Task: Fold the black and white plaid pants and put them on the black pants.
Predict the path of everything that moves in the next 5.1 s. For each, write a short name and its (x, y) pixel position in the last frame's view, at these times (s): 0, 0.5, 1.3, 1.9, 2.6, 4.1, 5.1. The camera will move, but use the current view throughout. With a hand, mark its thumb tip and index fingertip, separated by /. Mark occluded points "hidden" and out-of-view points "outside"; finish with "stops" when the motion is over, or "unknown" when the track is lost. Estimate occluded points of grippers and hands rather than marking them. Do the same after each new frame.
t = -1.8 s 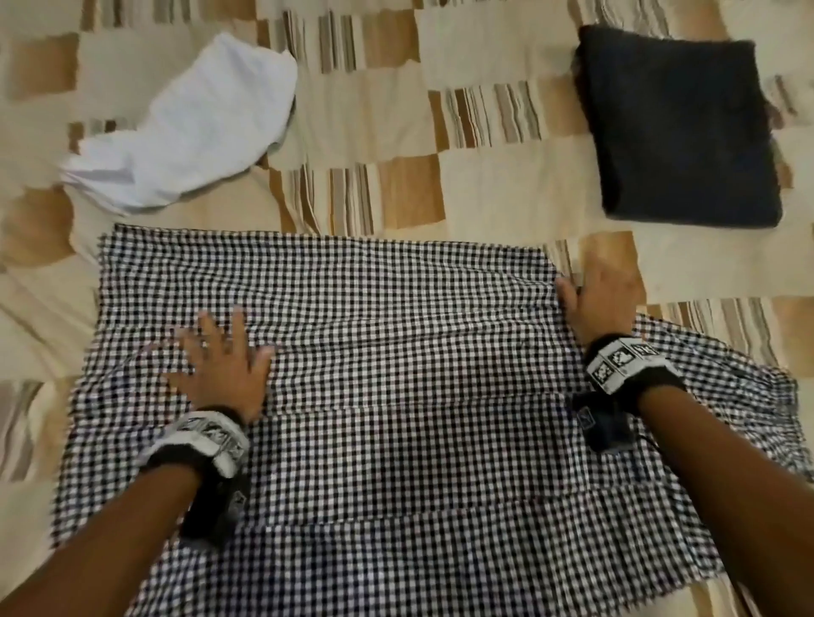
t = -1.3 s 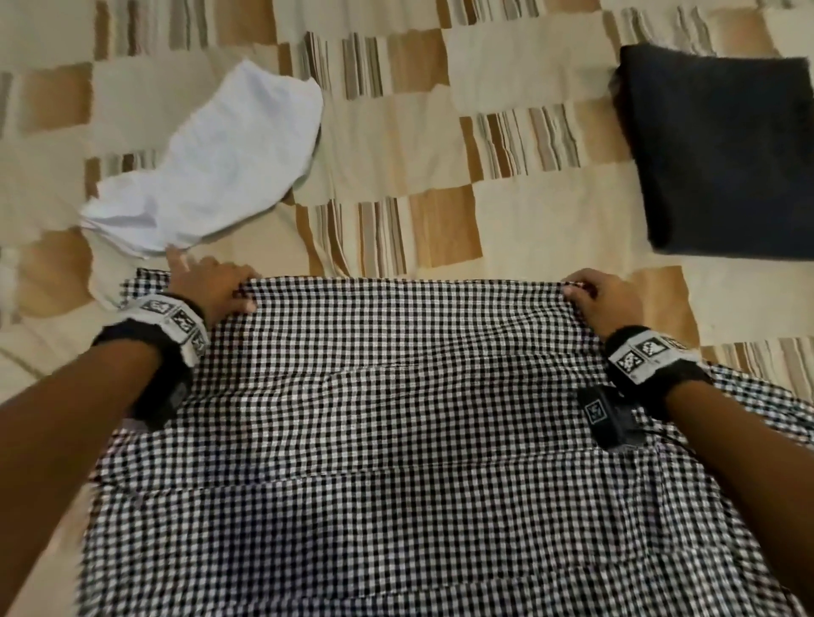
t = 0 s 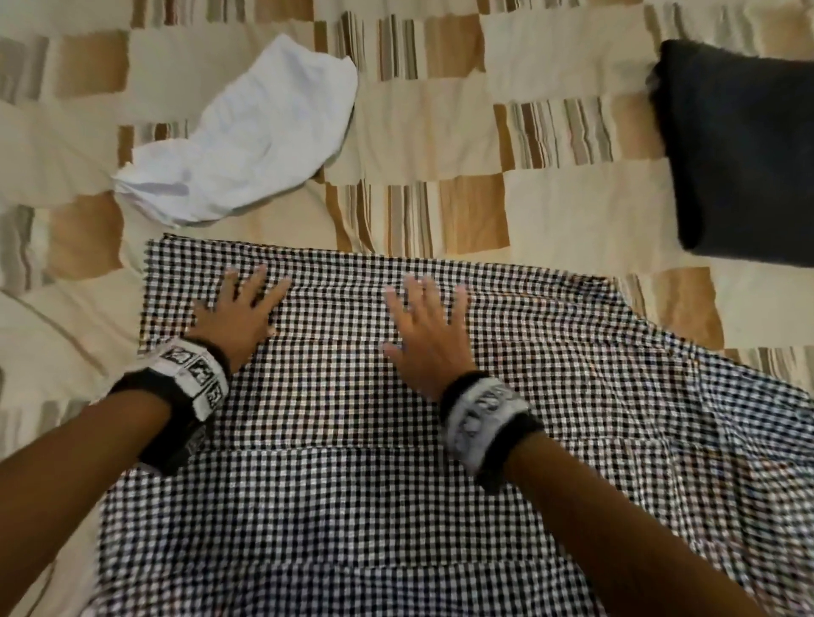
black and white plaid pants: (432, 445) (432, 445) (539, 466) (645, 470) (585, 456) (459, 449) (429, 452)
left hand: (275, 323)/(282, 274) (272, 324)/(247, 260) (589, 459)/(570, 403) (754, 507)/(717, 417) (761, 500)/(756, 441) outside unknown
right hand: (379, 345)/(389, 289) (563, 325)/(604, 294) outside outside (812, 528)/(790, 481) outside unknown

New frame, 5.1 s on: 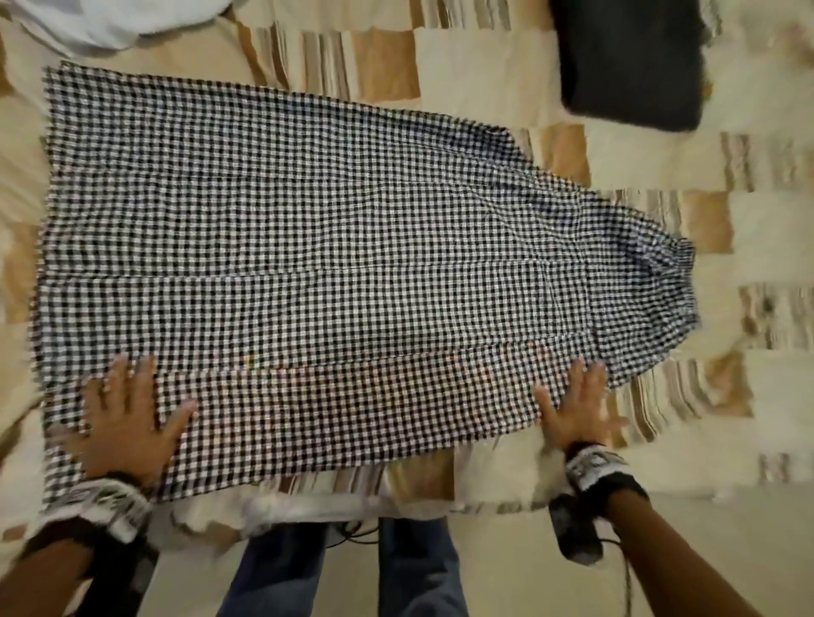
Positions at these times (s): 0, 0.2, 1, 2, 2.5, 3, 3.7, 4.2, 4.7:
black and white plaid pants: (337, 274) (337, 274) (337, 274) (337, 274) (370, 284) (398, 340) (406, 354) (398, 358) (396, 357)

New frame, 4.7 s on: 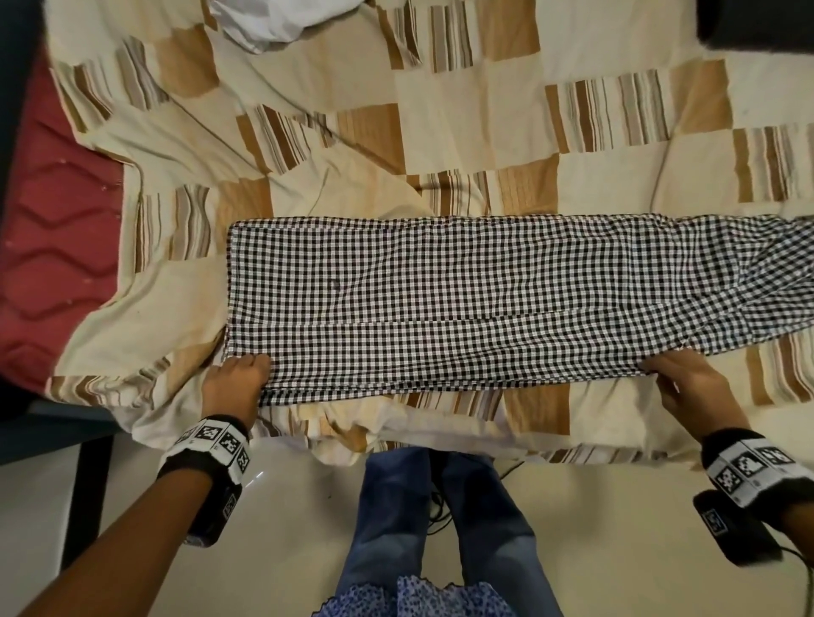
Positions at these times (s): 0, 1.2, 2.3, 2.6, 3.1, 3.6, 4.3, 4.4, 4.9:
black and white plaid pants: (509, 303) (501, 306) (488, 309) (488, 309) (488, 309) (488, 309) (488, 309) (515, 290) (542, 263)
left hand: (234, 407)/(249, 389) (275, 333)/(288, 323) (321, 362)/(291, 341) (320, 362)/(288, 331) (539, 283)/(524, 244) (719, 284)/(684, 241) outside/(777, 237) outside outside
right hand: (667, 375)/(650, 369) (543, 322)/(546, 310) (352, 387)/(365, 324) (549, 345)/(581, 309) (604, 269)/(615, 227) outside outside outside outside

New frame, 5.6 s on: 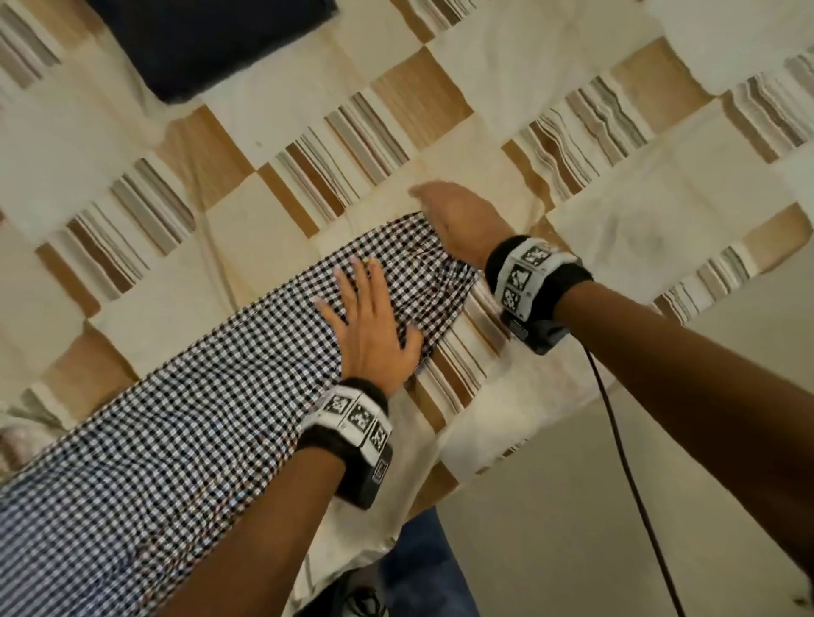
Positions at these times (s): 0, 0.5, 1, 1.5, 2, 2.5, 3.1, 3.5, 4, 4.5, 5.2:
black and white plaid pants: (197, 426) (194, 477) (194, 477) (194, 477) (194, 477) (194, 477) (194, 477) (194, 477) (194, 477) (210, 466) (219, 448)
left hand: (414, 322)/(372, 256) (368, 431)/(361, 354) (360, 479)/(339, 423) (165, 574)/(129, 535) (249, 473)/(247, 432) outside outside outside outside (271, 435)/(260, 400) (314, 413)/(308, 367)
right hand: (424, 203)/(413, 184) (420, 261)/(418, 222) (389, 279)/(369, 237) (303, 396)/(314, 341) (270, 435)/(266, 389) (224, 455)/(235, 389) outside outside/(66, 592) (161, 503)/(160, 461) (455, 216)/(483, 187) (448, 233)/(451, 237)

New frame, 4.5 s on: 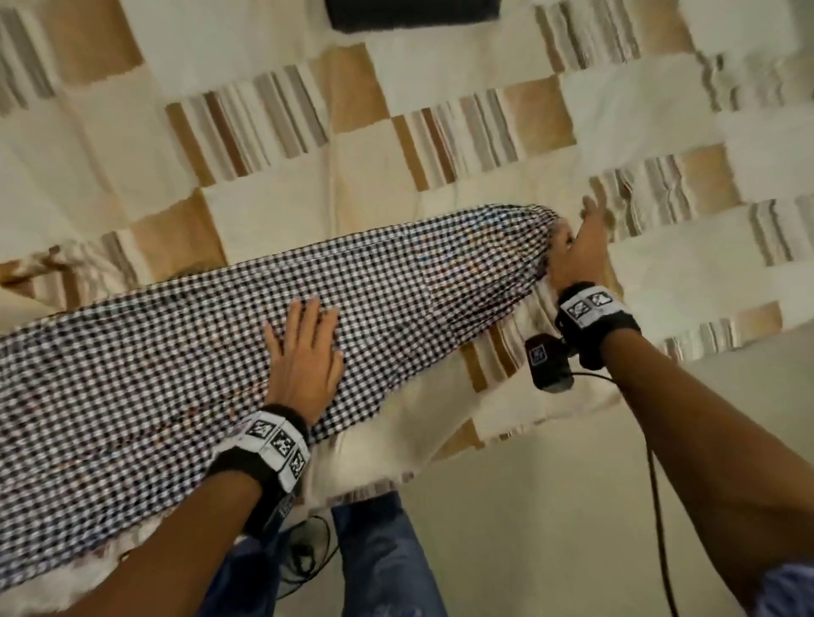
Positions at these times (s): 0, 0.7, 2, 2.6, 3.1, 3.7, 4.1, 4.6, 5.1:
black and white plaid pants: (242, 369) (266, 352) (129, 399) (138, 394) (123, 398) (106, 410) (96, 414) (92, 419) (92, 432)
left hand: (338, 349)/(330, 317) (387, 340)/(382, 302) (201, 341)/(145, 338) (180, 353)/(151, 345) (181, 351)/(152, 344) (169, 352)/(167, 341) (120, 365)/(123, 343) (88, 389)/(36, 377) (265, 382)/(234, 342)
right hand: (559, 215)/(581, 202) (544, 228)/(537, 234) (389, 386)/(389, 347) (398, 365)/(407, 365) (392, 383)/(394, 358) (389, 382)/(405, 358) (357, 388)/(385, 350) (361, 403)/(365, 363) (264, 381)/(258, 338)

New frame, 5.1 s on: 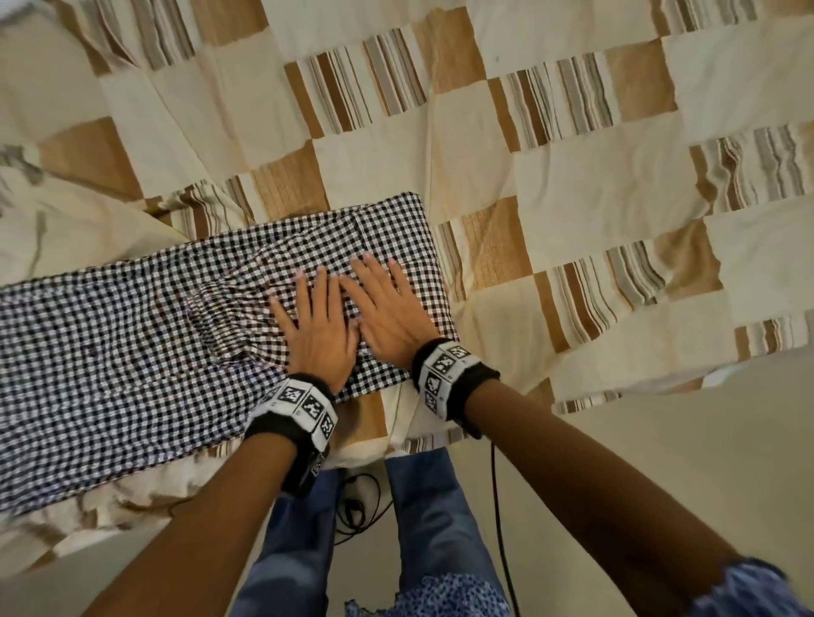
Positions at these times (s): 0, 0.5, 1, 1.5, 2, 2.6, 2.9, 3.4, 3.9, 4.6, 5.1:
black and white plaid pants: (216, 346) (216, 346) (247, 333) (214, 338) (216, 342) (87, 404) (119, 391) (61, 400) (82, 384) (66, 379) (36, 394)
left hand: (358, 320)/(332, 282) (305, 328)/(304, 322) (464, 348)/(457, 364) (401, 349)/(408, 382) (249, 324)/(221, 293) outside outside outside outside/(12, 477) (201, 417)/(212, 425) (196, 364)/(138, 392)
right hand: (360, 317)/(353, 280) (437, 242)/(440, 221) (415, 204)/(412, 203) (401, 229)/(395, 193) (402, 244)/(407, 250) outside outside outside outside/(48, 285) (186, 238)/(201, 240) (181, 355)/(143, 322)

